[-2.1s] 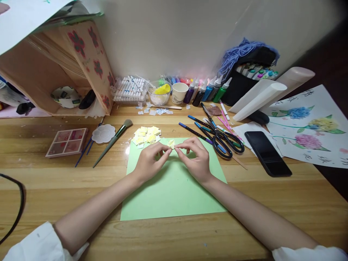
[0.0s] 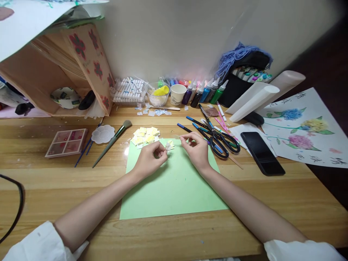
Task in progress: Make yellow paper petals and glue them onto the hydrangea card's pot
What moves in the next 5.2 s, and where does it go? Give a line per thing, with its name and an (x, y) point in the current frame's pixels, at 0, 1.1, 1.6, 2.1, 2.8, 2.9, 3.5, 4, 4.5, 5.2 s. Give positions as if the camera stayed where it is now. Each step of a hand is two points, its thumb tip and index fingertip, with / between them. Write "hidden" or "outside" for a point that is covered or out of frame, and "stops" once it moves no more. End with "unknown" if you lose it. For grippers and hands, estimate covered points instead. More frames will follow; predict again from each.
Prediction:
small yellow paper square: (177, 143) (177, 134) stops
left hand: (166, 153)/(164, 156) (167, 150)/(167, 152) (167, 150)/(167, 149) (166, 151)/(165, 152) (166, 147)/(166, 150) (166, 147)/(166, 150) (166, 150)/(166, 152) stops
right hand: (182, 138)/(180, 138) (171, 151)/(166, 149) (181, 137)/(179, 133) (175, 145)/(173, 146) (173, 149)/(171, 149) (173, 149)/(171, 150) (170, 150)/(167, 150) (171, 149)/(170, 150) (172, 150)/(172, 153) (173, 148)/(173, 150)

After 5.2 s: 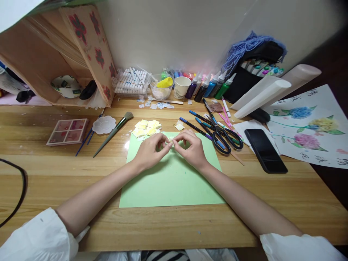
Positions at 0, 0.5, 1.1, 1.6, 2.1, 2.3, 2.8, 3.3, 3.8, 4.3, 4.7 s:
small yellow paper square: hidden (172, 140) (173, 139) (184, 127) (183, 134) (182, 125) stops
left hand: (170, 145)/(168, 146) (168, 141)/(164, 147) (166, 143)/(164, 147) (166, 142)/(164, 146) (167, 141)/(164, 146) (166, 141)/(164, 146) (167, 143)/(167, 142) (164, 141)/(164, 143) (164, 142)/(164, 144) (168, 145)/(165, 147) (167, 145)/(165, 146)
right hand: (175, 141)/(174, 143) (176, 139)/(177, 143) (178, 138)/(179, 140) (190, 125)/(188, 123) (191, 126)/(184, 131) (192, 126)/(185, 128) (182, 131)/(179, 129) (174, 142)/(172, 143) (174, 140)/(174, 143) (170, 142)/(170, 144) (171, 141)/(172, 143)

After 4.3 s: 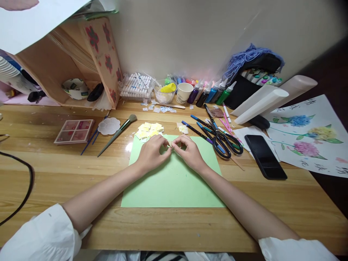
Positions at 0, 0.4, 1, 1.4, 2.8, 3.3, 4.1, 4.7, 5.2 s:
small yellow paper square: (170, 144) (172, 144) (171, 144) (171, 144) (171, 147) (171, 147) (172, 144) (174, 143) (173, 133)
left hand: (170, 148)/(167, 149) (169, 147)/(167, 148) (169, 147)/(167, 149) (168, 147)/(167, 149) (170, 148)/(168, 152) (169, 148)/(166, 152) (168, 145)/(168, 148) (170, 146)/(175, 143) (157, 137)/(160, 135)
right hand: (172, 144)/(173, 146) (173, 144)/(174, 145) (173, 144)/(173, 146) (173, 143)/(174, 145) (173, 147)/(171, 149) (176, 144)/(175, 147) (176, 142)/(175, 141) (191, 131)/(190, 121) (189, 140)/(178, 141)

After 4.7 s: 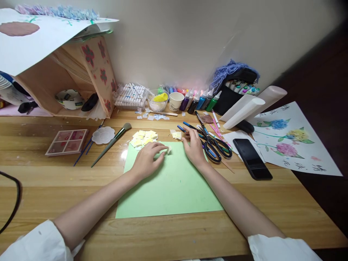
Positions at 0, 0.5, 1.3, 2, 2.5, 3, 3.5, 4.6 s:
small yellow paper square: (168, 150) (166, 140) stops
small yellow paper square: hidden hidden (153, 149) (163, 151) (169, 145) (166, 150) (164, 149) (165, 152)
left hand: (164, 153)/(169, 150) (151, 145)/(154, 143) (150, 140)/(152, 141) (164, 147)/(165, 147) (163, 147)/(161, 152) (166, 151)/(165, 152) (164, 150)/(163, 153) (161, 155)/(160, 158)
right hand: (184, 137)/(182, 128) (182, 146)/(172, 148) (178, 148)/(169, 147) (166, 151)/(166, 152) (171, 149)/(172, 151) (170, 152)/(164, 151) (169, 154)/(165, 151) (172, 149)/(171, 152)

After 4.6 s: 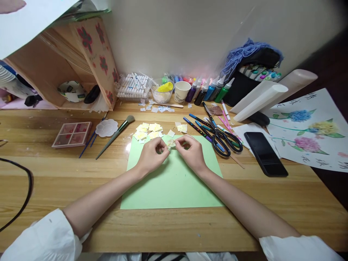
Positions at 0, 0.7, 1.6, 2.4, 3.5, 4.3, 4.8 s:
small yellow paper square: (173, 142) (183, 128) hidden hidden hidden hidden hidden
small yellow paper square: hidden hidden hidden (158, 145) (166, 141) stops
left hand: (165, 149)/(164, 151) (167, 146)/(166, 149) (163, 142)/(166, 146) (153, 137)/(156, 139) (165, 141)/(167, 145) (164, 142)/(166, 149) (164, 142)/(164, 152)
right hand: (176, 142)/(176, 145) (176, 144)/(172, 137) (174, 136)/(172, 136) (164, 147)/(162, 148) (171, 142)/(167, 140) stops

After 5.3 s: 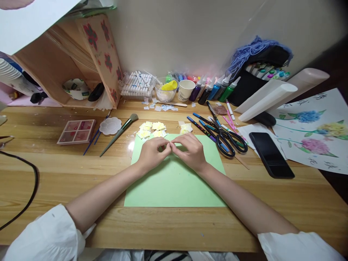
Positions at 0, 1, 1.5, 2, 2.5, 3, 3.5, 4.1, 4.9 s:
left hand: (169, 145)/(170, 151) (168, 145)/(166, 153) (172, 141)/(170, 140) (172, 141)/(170, 141) (171, 141)/(169, 142) (170, 142)/(168, 143) (170, 142)/(168, 143) (171, 143)/(170, 145) (173, 142)/(169, 142)

